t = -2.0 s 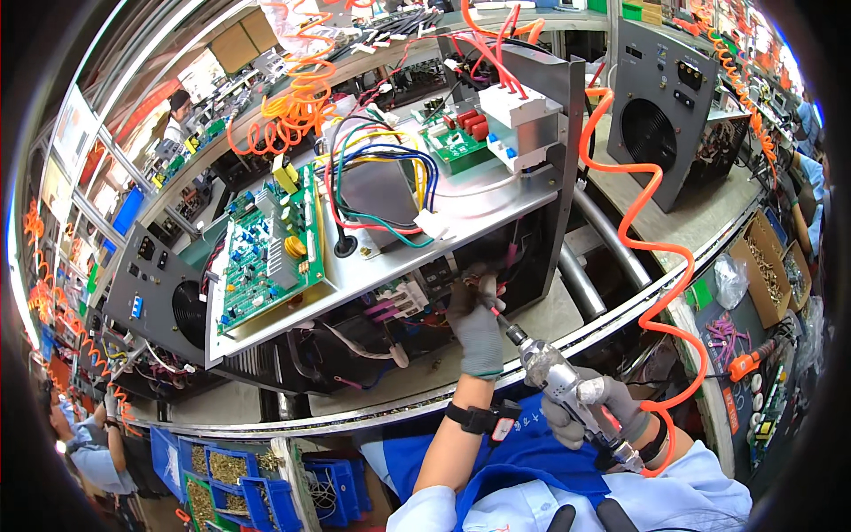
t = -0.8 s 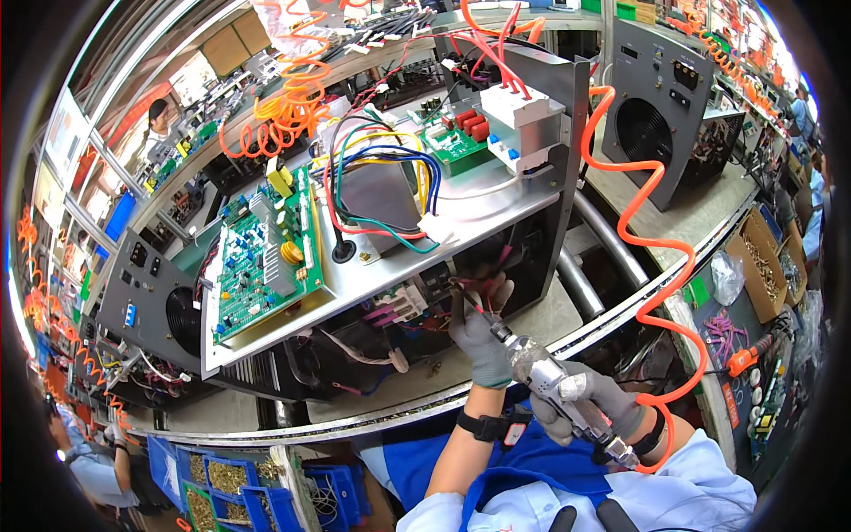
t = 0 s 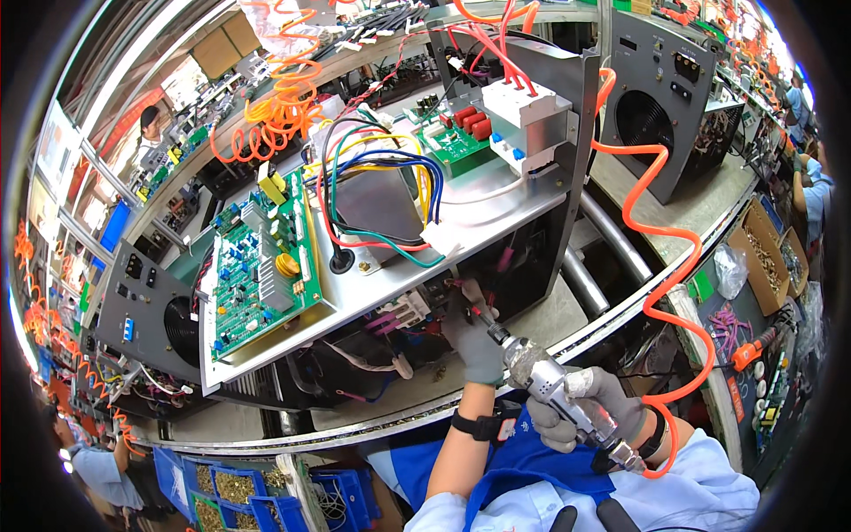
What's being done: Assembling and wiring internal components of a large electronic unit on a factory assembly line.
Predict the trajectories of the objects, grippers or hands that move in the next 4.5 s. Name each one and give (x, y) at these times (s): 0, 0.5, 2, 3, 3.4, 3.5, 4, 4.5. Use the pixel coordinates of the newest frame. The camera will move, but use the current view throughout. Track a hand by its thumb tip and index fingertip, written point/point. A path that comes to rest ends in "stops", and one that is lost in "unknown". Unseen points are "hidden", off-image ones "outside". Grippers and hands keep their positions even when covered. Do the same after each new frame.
silver pneumatic screwdriver with orange hose: (553, 386) (526, 405) (565, 429) (593, 412) (590, 414) (585, 415) (577, 413) (584, 403)
small brass screw: hidden hidden (452, 378) (472, 334) (474, 336) (467, 335) (472, 326) (473, 306)
left hand: (472, 282)/(477, 285) (466, 275)/(479, 281) (438, 384)/(442, 372) (451, 336)/(448, 334) (447, 326)/(454, 324) (447, 327)/(453, 322) (459, 321)/(463, 321) (465, 317)/(460, 315)
right hand: (574, 378)/(535, 397) (520, 421)/(508, 405) (581, 455)/(548, 438) (626, 430)/(570, 425) (617, 431)/(565, 421) (612, 430)/(562, 423) (598, 434)/(553, 418) (609, 419)/(556, 403)

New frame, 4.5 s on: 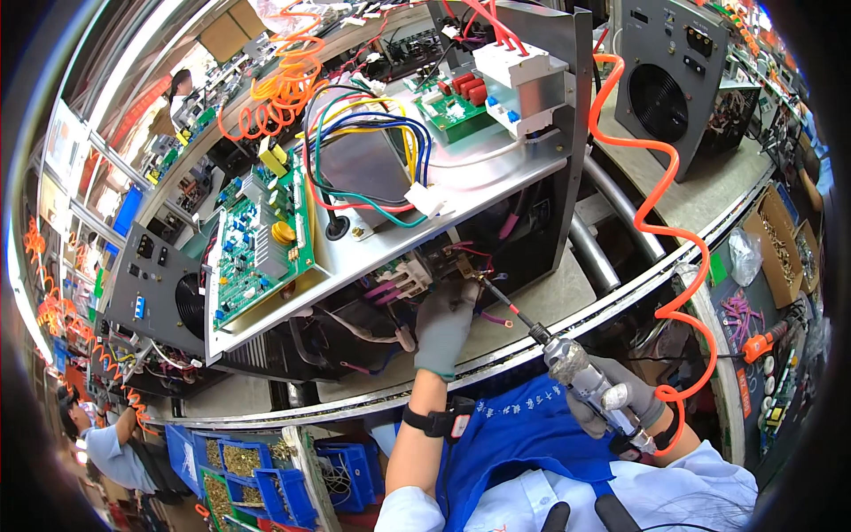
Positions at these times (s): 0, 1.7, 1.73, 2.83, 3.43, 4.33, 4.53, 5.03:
silver pneumatic screwdriver with orange hose: (588, 382) (597, 366) (597, 367) (553, 371) (542, 370) (558, 391) (569, 399) (568, 406)
small brass screw: (476, 275) (474, 281) (474, 281) (457, 260) hidden hidden hidden hidden
left hand: (472, 288)/(467, 287) (468, 274)/(474, 262) (470, 274)/(475, 262) (470, 260)/(475, 262) (477, 249)/(481, 242) (481, 340)/(473, 328) (448, 354)/(437, 344) (434, 354)/(426, 352)
right hand: (612, 401)/(559, 381) (619, 373)/(554, 375) (625, 366)/(555, 374) (561, 373)/(524, 377) (548, 373)/(520, 381) (569, 403)/(537, 391) (576, 410)/(553, 402) (576, 424)/(550, 409)

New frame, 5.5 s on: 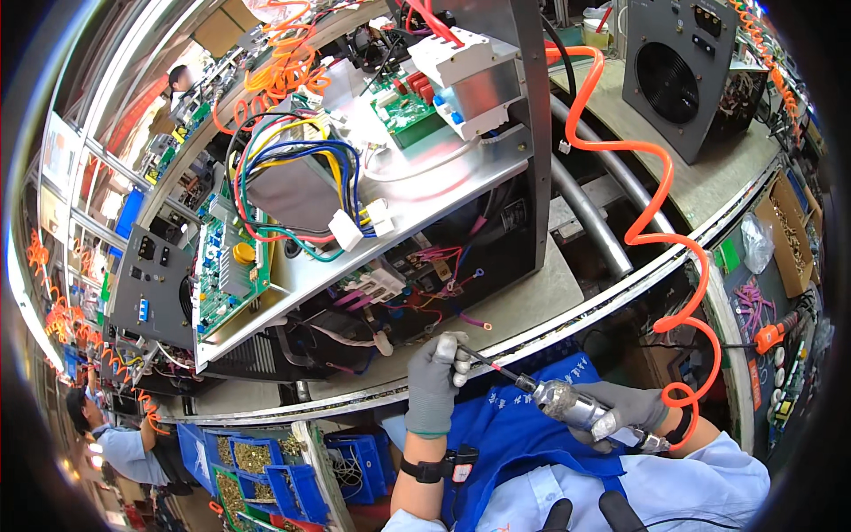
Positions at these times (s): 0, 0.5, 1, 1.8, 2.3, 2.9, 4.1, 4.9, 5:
silver pneumatic screwdriver with orange hose: (577, 408) (596, 398) (591, 388) (584, 369) (589, 365) (586, 365) (550, 370) (510, 387) (505, 387)
small brass screw: (459, 346) (480, 334) (464, 304) (464, 276) (472, 272) (467, 280) hidden hidden hidden
left hand: (451, 336)/(465, 337) (474, 324)/(485, 324) (448, 297)/(438, 284) (457, 297)/(461, 286) (438, 281)/(439, 274) (450, 275)/(446, 264) (456, 273)/(453, 265) (462, 266)/(459, 259) (464, 264)/(460, 256)
right hand: (596, 437)/(554, 415) (623, 417)/(575, 408) (614, 412)/(567, 393) (606, 391)/(557, 374) (614, 384)/(562, 367) (612, 381)/(560, 368) (557, 372)/(529, 377) (497, 407)/(492, 384) (491, 407)/(488, 382)

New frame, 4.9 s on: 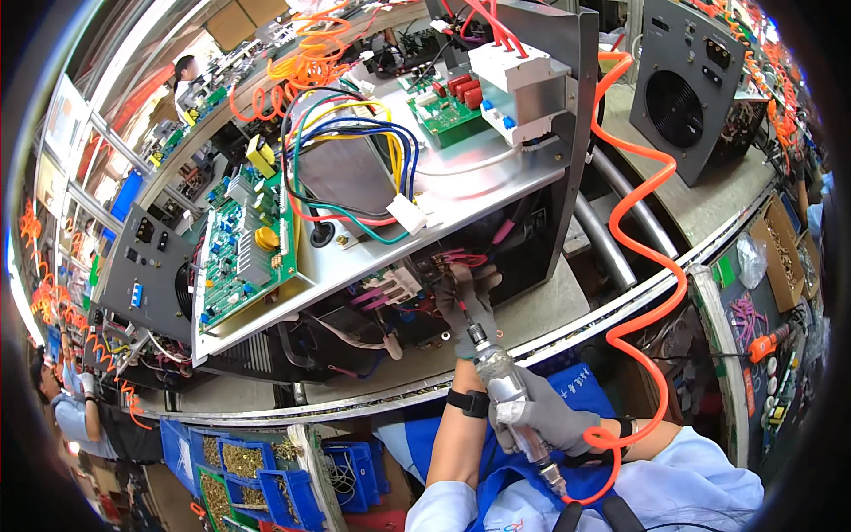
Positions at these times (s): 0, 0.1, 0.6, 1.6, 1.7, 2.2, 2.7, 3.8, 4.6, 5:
silver pneumatic screwdriver with orange hose: (508, 394) (503, 394) (502, 388) (524, 338) (524, 341) (526, 352) (533, 355) (544, 344) (542, 336) (565, 397)
left hand: (464, 274)/(461, 267) (465, 272)/(462, 264) (464, 268)/(459, 261) (531, 395)/(539, 377) (536, 396)/(544, 380) (533, 392)/(542, 382) (548, 388)/(551, 373) (564, 379)/(568, 368) (426, 356)/(417, 350) (414, 354)/(405, 351)
right hand: (495, 413)/(489, 390) (489, 413)/(486, 389) (489, 411)/(485, 385) (615, 331)/(624, 315) (689, 307)/(690, 300) (762, 322)/(765, 319) (768, 292)/(764, 291) (491, 355)/(472, 333) (523, 349)/(532, 314) (561, 433)/(549, 394)

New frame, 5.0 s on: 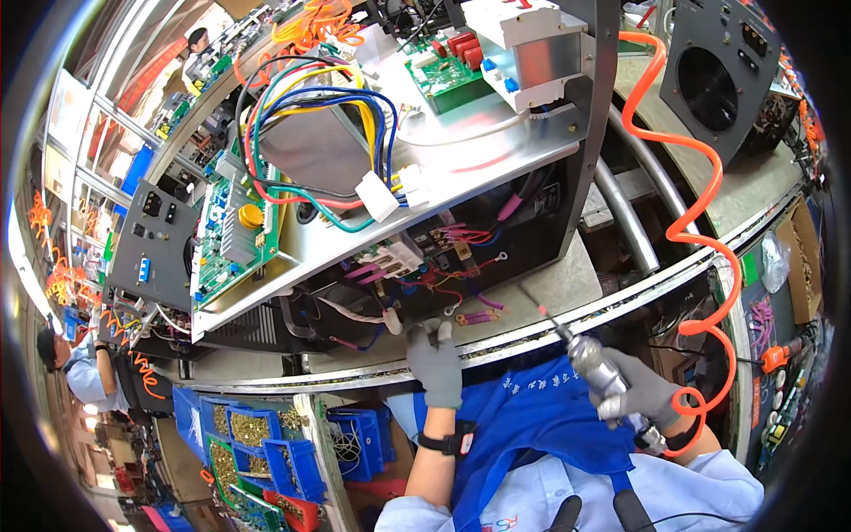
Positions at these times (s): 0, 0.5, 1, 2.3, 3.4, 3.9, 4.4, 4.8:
silver pneumatic screwdriver with orange hose: (602, 376) (577, 406) (587, 405) (540, 380) (495, 378) (494, 385) (518, 391) (527, 396)
short pink-sleeved lead: (476, 319) (476, 319) (476, 319) (402, 258) (403, 252) stops
left hand: (444, 325)/(435, 322) (454, 337)/(470, 338) (467, 339)/(479, 341) (391, 275)/(389, 259) (392, 267)/(392, 255) (387, 269)/(387, 257) (436, 346)/(432, 338) (437, 330)/(445, 325)
right hand: (598, 415)/(586, 372) (579, 446)/(557, 407) (601, 431)/(569, 412) (536, 426)/(517, 381) (478, 409)/(476, 368) (475, 410)/(473, 372) (503, 407)/(503, 391) (516, 417)/(514, 396)

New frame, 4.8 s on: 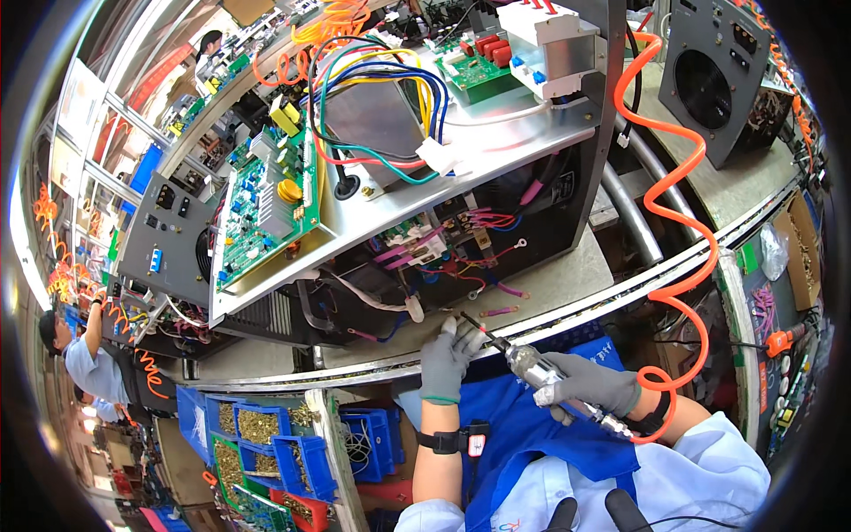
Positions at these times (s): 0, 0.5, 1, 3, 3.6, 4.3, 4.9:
silver pneumatic screwdriver with orange hose: (545, 379) (572, 383) (604, 386) (606, 378) (523, 382) (548, 344) (538, 351)
short pink-sleeved lead: (499, 311) (499, 311) (499, 311) (500, 273) (449, 247) (448, 247) (440, 245)
left hand: (453, 322)/(460, 318) (461, 316)/(469, 319) (499, 310)/(499, 311) (499, 280)/(497, 270) (461, 249)/(460, 247) (464, 252)/(460, 243) (448, 243)/(459, 245)
right hand: (537, 399)/(532, 382) (577, 409)/(558, 390) (600, 420)/(582, 383) (609, 438)/(591, 353) (523, 428)/(508, 366) (541, 376)/(534, 344) (538, 367)/(517, 347)

